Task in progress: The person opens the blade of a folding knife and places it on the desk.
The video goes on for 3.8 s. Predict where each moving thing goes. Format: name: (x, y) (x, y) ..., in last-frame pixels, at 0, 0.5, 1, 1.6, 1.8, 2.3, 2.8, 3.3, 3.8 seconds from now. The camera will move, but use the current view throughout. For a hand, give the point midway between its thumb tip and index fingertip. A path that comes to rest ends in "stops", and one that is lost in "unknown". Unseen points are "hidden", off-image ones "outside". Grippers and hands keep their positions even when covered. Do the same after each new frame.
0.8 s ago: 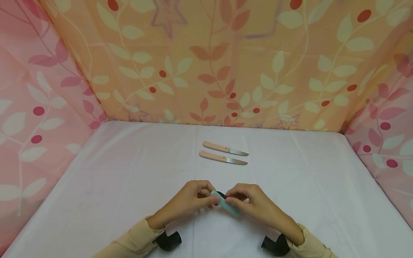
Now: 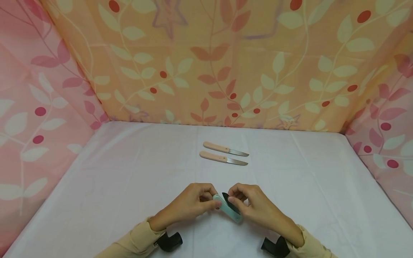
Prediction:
mint green folding knife: (230, 211) (228, 206) (230, 212) (226, 212) (225, 206) (221, 194) (219, 185) (217, 175) (217, 175)
left hand: (220, 205) (216, 201) (219, 204) (218, 207) (216, 201) (210, 190) (206, 180) (201, 170) (202, 170)
right hand: (226, 201) (229, 194) (226, 196) (227, 198) (232, 194) (240, 184) (245, 183) stops

